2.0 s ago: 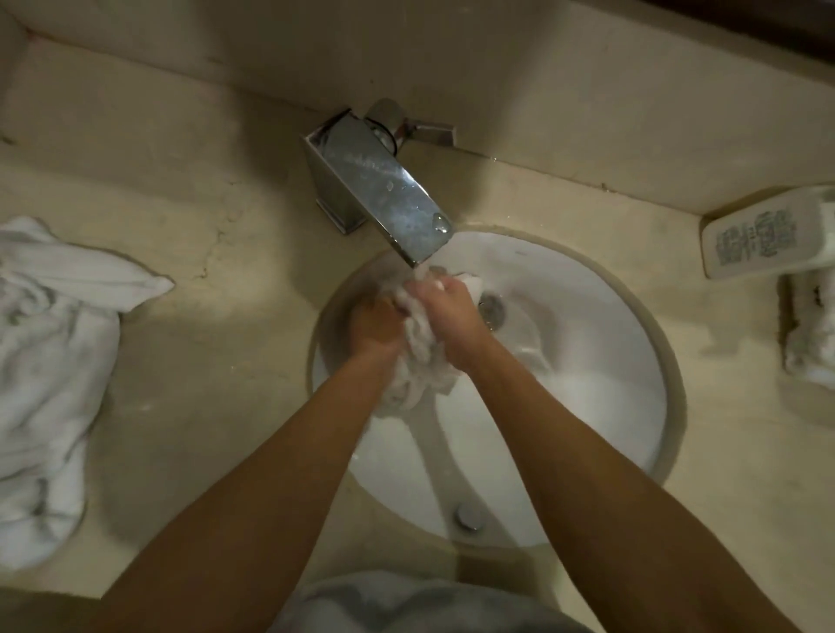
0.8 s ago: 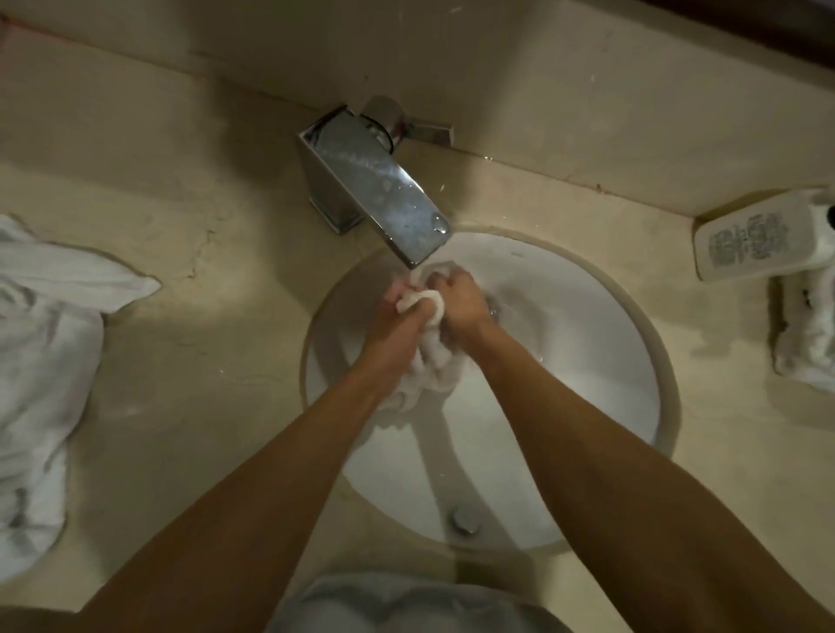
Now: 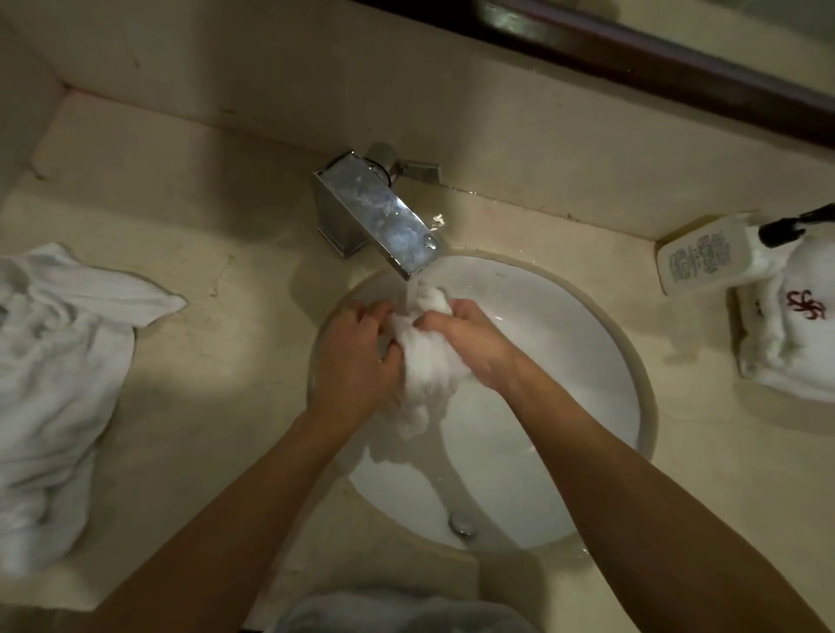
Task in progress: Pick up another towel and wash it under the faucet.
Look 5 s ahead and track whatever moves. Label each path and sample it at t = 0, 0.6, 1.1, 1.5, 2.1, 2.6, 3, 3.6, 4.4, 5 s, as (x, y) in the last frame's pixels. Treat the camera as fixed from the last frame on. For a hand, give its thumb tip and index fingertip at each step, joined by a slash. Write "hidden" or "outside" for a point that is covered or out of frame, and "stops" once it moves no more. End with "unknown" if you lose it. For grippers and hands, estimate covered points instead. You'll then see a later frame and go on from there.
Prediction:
white towel with red flower logo: (423, 359) (434, 385) (529, 342) (606, 380) (487, 354) (555, 374) (534, 356) (417, 328) (434, 321) (410, 330)
left hand: (393, 341)/(387, 305) (471, 381)/(482, 325) (513, 335)/(518, 317) (655, 339)/(687, 238) (525, 307)/(519, 274) (562, 392)/(570, 324) (564, 362)/(582, 310) (391, 268)/(419, 274) (466, 251)/(417, 260) (388, 324)/(382, 309)
right hand: (405, 320)/(415, 318) (441, 392)/(446, 338) (594, 324)/(590, 298) (624, 312)/(654, 227) (484, 388)/(496, 344) (560, 341)/(554, 322) (516, 332)/(554, 252) (388, 340)/(395, 292) (390, 332)/(419, 287) (416, 335)/(408, 327)

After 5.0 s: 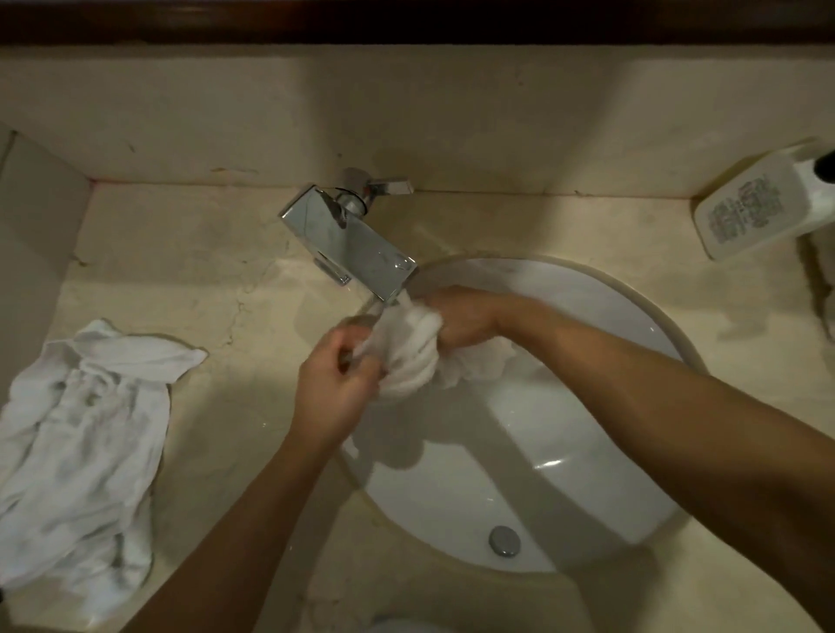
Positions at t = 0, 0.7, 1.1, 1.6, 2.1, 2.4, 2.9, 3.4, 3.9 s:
white towel with red flower logo: (415, 348) (443, 358) (448, 361) (422, 346) (415, 352) (455, 359) (500, 355) (533, 409) (551, 457)
left hand: (382, 349)/(379, 333) (435, 325)/(432, 327) (429, 305)/(441, 333) (397, 320)/(454, 312) (372, 333)/(415, 324) (428, 320)/(422, 356) (487, 227)/(472, 184) (488, 291)/(480, 232) (539, 345)/(576, 379)
right hand: (427, 350)/(420, 342) (453, 347)/(448, 332) (459, 318)/(444, 327) (411, 328)/(443, 314) (374, 375)/(415, 333) (427, 355)/(423, 358) (485, 329)/(468, 333) (528, 379)/(508, 389) (608, 440)/(510, 412)

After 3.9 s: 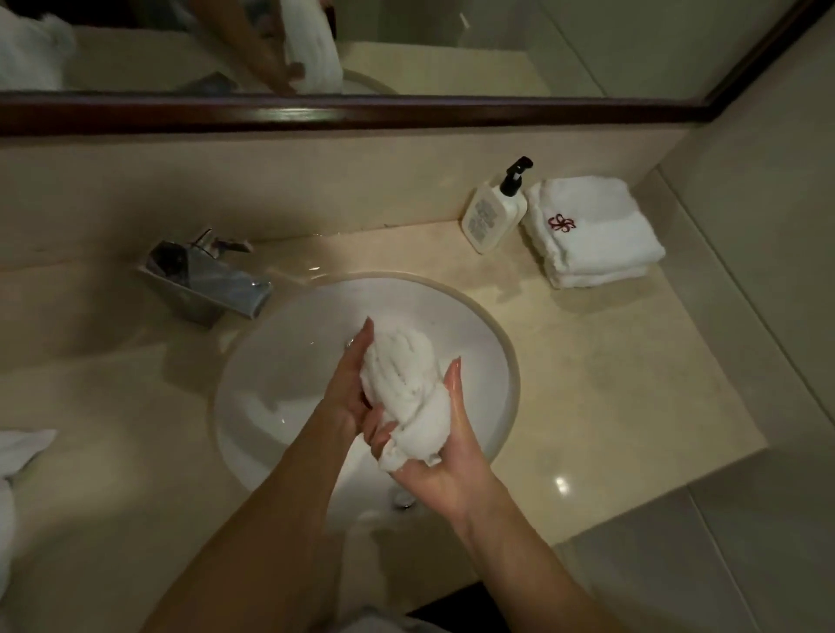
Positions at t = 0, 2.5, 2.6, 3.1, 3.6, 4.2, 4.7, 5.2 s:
white towel with red flower logo: (406, 394) (389, 340) (390, 340) (396, 345) (386, 336) (396, 322) (359, 329) (401, 319)
left hand: (378, 321)/(413, 344) (352, 312)/(346, 311) (383, 337)/(330, 285) (368, 322)/(374, 323) (362, 317)/(369, 317) (360, 301)/(371, 307) (368, 315)/(374, 302) (370, 285)/(358, 274)
right hand: (425, 354)/(368, 370) (421, 297)/(425, 309) (427, 321)/(415, 331) (418, 298)/(424, 312) (393, 283)/(414, 284) (411, 266)/(416, 262) (363, 286)/(363, 280) (431, 280)/(432, 282)

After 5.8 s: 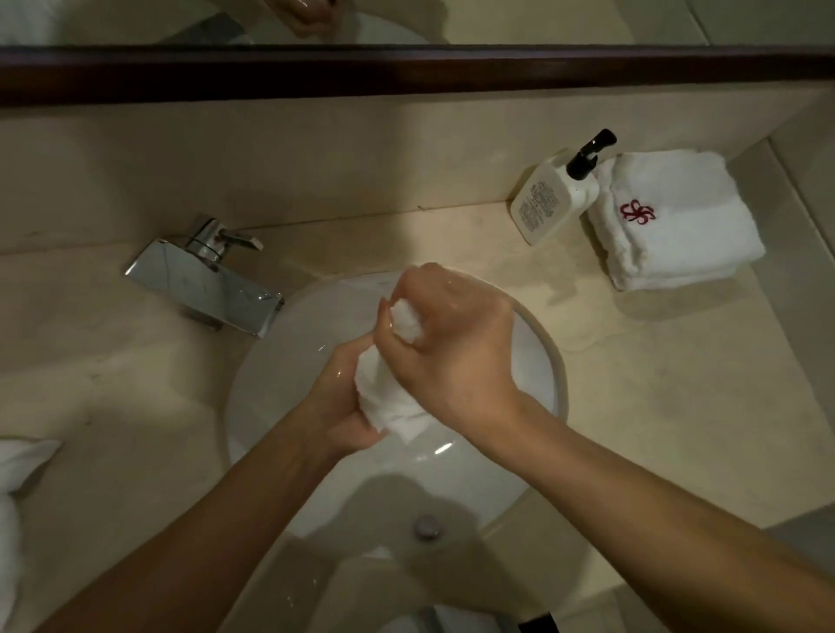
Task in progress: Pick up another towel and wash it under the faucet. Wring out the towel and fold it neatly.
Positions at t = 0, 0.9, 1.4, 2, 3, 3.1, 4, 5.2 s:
white towel with red flower logo: (389, 378) (434, 350) (453, 425) (432, 382) (631, 404) (703, 429) outside outside
left hand: (406, 339)/(440, 354) (382, 295)/(428, 314) (471, 462)/(458, 366) (395, 359)/(401, 357) (579, 364)/(589, 336) (645, 409)/(643, 343) outside outside
right hand: (392, 299)/(406, 312) (474, 266)/(475, 290) (471, 397)/(451, 408) (479, 311)/(486, 326) (730, 348)/(672, 362) (777, 371)/(768, 408) outside outside

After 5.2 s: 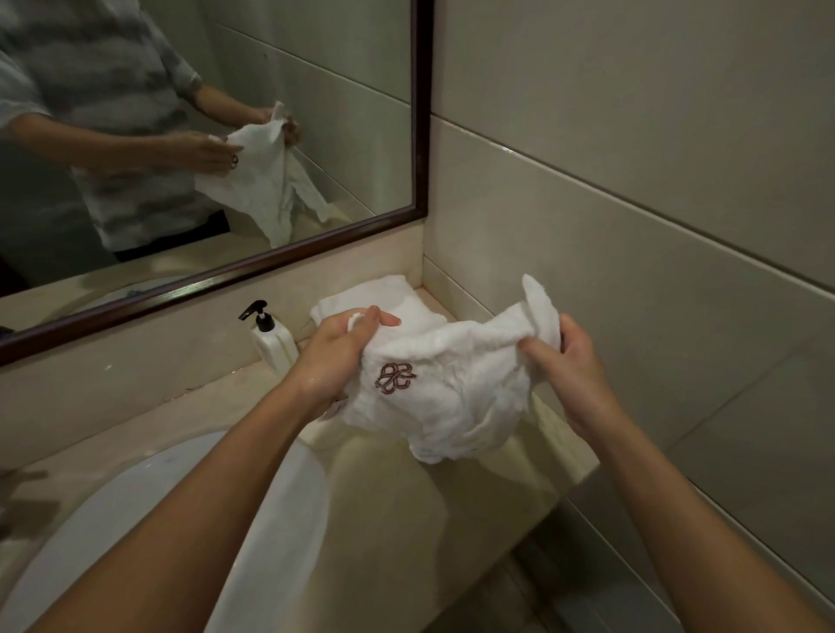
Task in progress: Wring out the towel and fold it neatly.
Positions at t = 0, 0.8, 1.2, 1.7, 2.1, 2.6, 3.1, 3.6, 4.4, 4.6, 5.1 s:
white towel with red flower logo: (450, 382) (447, 408) (452, 457) (470, 474) (453, 479) (414, 454) (410, 415) (390, 352) (372, 349) (364, 365) (349, 287)
left hand: (377, 304)/(400, 322) (411, 340)/(429, 287) (456, 380)/(462, 390) (451, 460)/(444, 426) (454, 470)/(458, 452) (393, 429)/(390, 423) (392, 404)/(385, 395) (375, 353)/(371, 338) (305, 266)/(286, 250) (311, 329)/(313, 326) (318, 198)/(282, 199)
right hand: (517, 337)/(523, 321) (456, 339)/(436, 326) (447, 436)/(468, 409) (495, 448)/(511, 442) (465, 441)/(476, 415) (449, 433)/(467, 415) (455, 431)/(476, 394) (414, 296)/(401, 278) (426, 280)/(454, 252) (420, 297)/(426, 297) (427, 194)/(433, 192)

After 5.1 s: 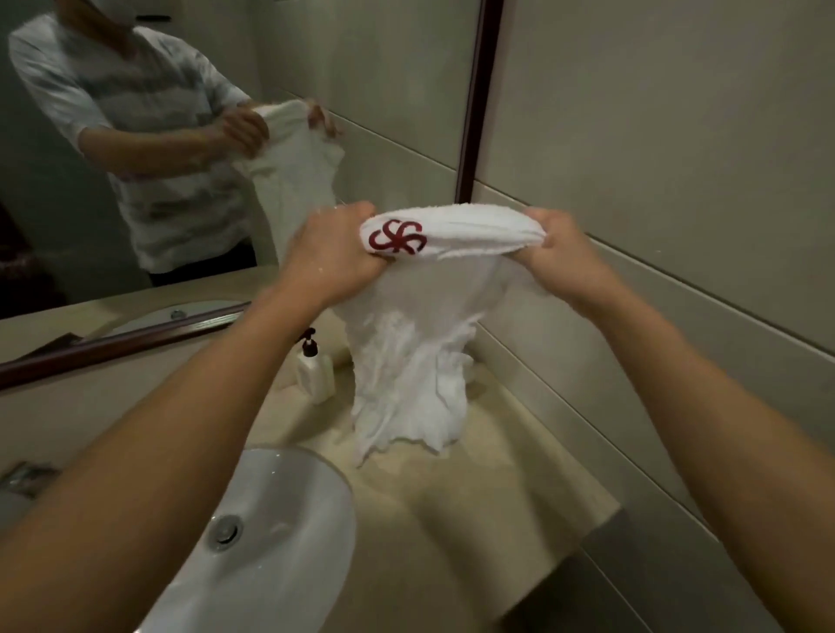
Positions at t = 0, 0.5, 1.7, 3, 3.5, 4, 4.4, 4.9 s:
white towel with red flower logo: (417, 320) (440, 519) (430, 497) (426, 499) (430, 490) (437, 499) (441, 488) (439, 504)
left hand: (403, 245)/(373, 244) (403, 527)/(394, 506) (372, 403)/(381, 411) (367, 410)/(372, 413) (371, 405)/(371, 410) (395, 396)/(404, 404) (397, 401)/(415, 402) (393, 407)/(409, 414)
right hand: (490, 249)/(495, 248) (490, 518)/(493, 507) (439, 407)/(456, 409) (384, 419)/(385, 419) (472, 408)/(482, 404) (504, 467)/(508, 465) (458, 388)/(450, 385) (435, 413)/(439, 415)

